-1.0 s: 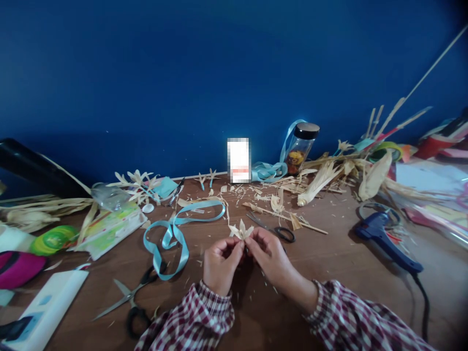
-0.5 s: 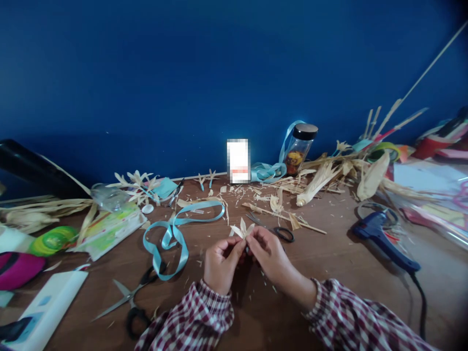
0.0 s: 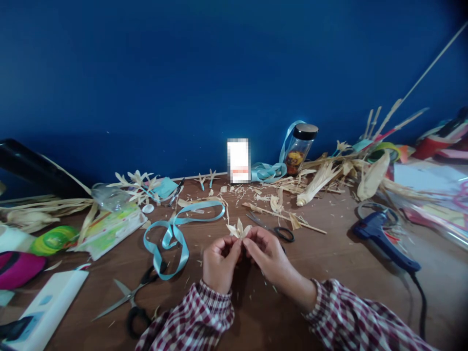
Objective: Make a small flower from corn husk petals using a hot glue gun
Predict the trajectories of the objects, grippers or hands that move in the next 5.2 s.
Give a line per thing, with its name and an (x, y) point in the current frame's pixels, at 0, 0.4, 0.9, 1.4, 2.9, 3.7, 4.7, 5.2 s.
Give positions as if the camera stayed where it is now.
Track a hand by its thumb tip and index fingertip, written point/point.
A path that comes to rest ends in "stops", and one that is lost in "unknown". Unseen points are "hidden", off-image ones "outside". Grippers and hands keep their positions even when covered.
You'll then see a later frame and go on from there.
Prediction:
right hand: (245, 238)/(247, 242) (247, 239)/(247, 242) (254, 230)/(254, 228) (251, 233)/(250, 239) (251, 240)/(247, 242) (256, 235)/(255, 238) (253, 234)/(250, 237) (250, 238)/(247, 240)

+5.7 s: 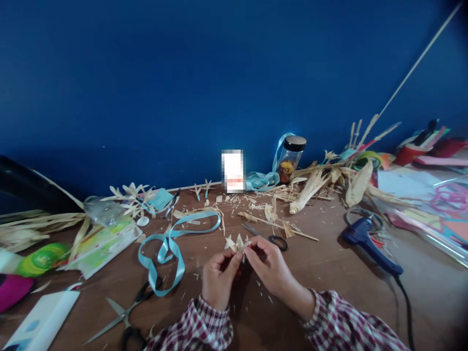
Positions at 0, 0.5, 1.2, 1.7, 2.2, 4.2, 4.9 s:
small corn husk flower: (237, 245) (238, 244) (239, 243) (201, 232) (233, 239) (280, 229) (262, 241)
left hand: (242, 255)/(239, 256) (244, 256)/(241, 256) (243, 256)/(242, 256) (213, 248)/(208, 247) (247, 261)/(244, 259) (296, 238)/(291, 241) (245, 254)/(242, 243)
right hand: (245, 248)/(244, 254) (246, 247)/(248, 255) (244, 249)/(245, 256) (292, 314)/(296, 323) (395, 265)/(386, 250) unknown

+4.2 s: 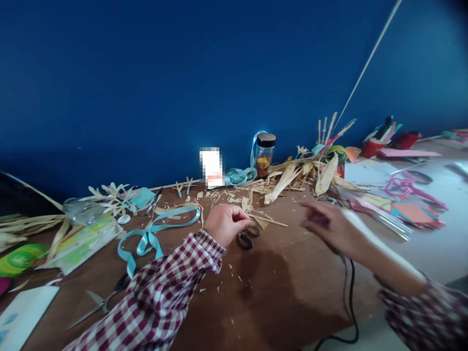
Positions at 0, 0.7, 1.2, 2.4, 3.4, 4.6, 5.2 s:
small corn husk flower: (247, 216) (234, 229) (234, 229) (234, 229) (234, 229) (217, 225) (226, 225)
left hand: (256, 222)/(252, 225) (214, 240)/(214, 232) (200, 241)/(203, 238) (234, 202)/(233, 192) (177, 202)/(175, 188) (173, 227)/(184, 225) (160, 226)/(162, 219)

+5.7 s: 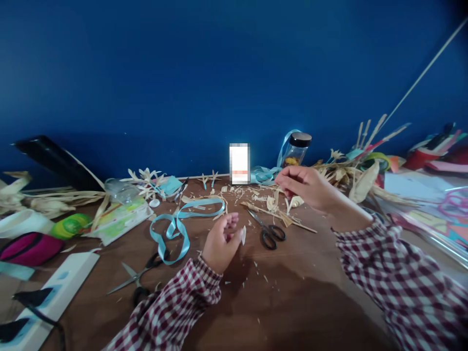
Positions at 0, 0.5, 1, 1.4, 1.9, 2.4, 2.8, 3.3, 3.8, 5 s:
small corn husk flower: (290, 204) (260, 221) (247, 223) (246, 225) (245, 227) (241, 227) (204, 225) (197, 217) (224, 223) (242, 227)
left hand: (243, 231)/(238, 215) (248, 240)/(242, 220) (210, 220)/(207, 213) (242, 239)/(242, 223) (242, 234)/(248, 230) (233, 234)/(235, 233) (196, 233)/(196, 231) (191, 226)/(189, 223) (217, 231)/(216, 228) (244, 241)/(241, 239)
right hand: (277, 180)/(278, 187) (249, 204)/(251, 212) (244, 211)/(246, 219) (242, 214)/(244, 223) (245, 210)/(248, 220) (258, 192)/(259, 211) (283, 183)/(286, 190) (300, 164)/(295, 155) (300, 175)/(303, 156) (248, 232)/(245, 223)

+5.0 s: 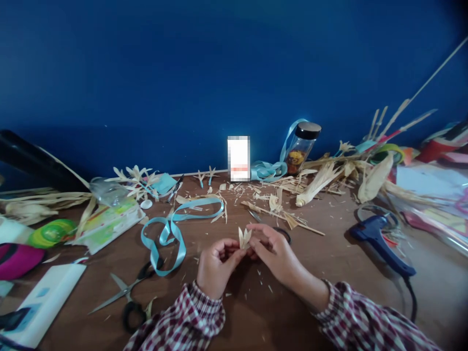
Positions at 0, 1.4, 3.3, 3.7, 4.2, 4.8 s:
small corn husk flower: (244, 239) (237, 234) (230, 230) (229, 228) (228, 224) (225, 223)
blue hot glue gun: (375, 234) (375, 234) (378, 230) (373, 210) (280, 218) (260, 240)
left hand: (246, 250)/(242, 246) (240, 244)/(237, 244) (233, 239)/(231, 239) (234, 238)/(231, 239) (228, 235)/(227, 233) (229, 233)/(228, 237)
right hand: (250, 240)/(247, 229) (262, 254)/(253, 241) (373, 242)/(384, 231) (377, 227)/(370, 221) (287, 230)/(280, 231) (272, 255)/(276, 276)

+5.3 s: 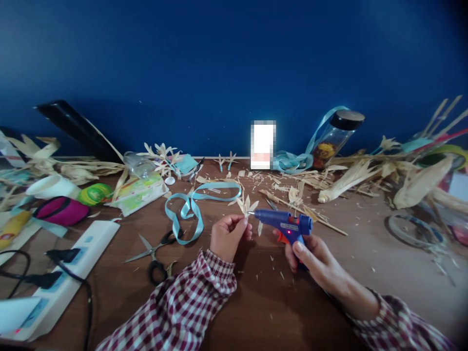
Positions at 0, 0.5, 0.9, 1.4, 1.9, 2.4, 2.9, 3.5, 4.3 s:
blue hot glue gun: (287, 224) (292, 233) (282, 247) (278, 245) stops
right hand: (292, 242)/(291, 260) (288, 255)/(288, 253) (285, 262)/(274, 240) (289, 253)/(277, 237) (290, 254)/(277, 236) (292, 251)/(276, 238) (291, 251)/(276, 237) (287, 253)/(275, 238) (286, 252)/(275, 238)

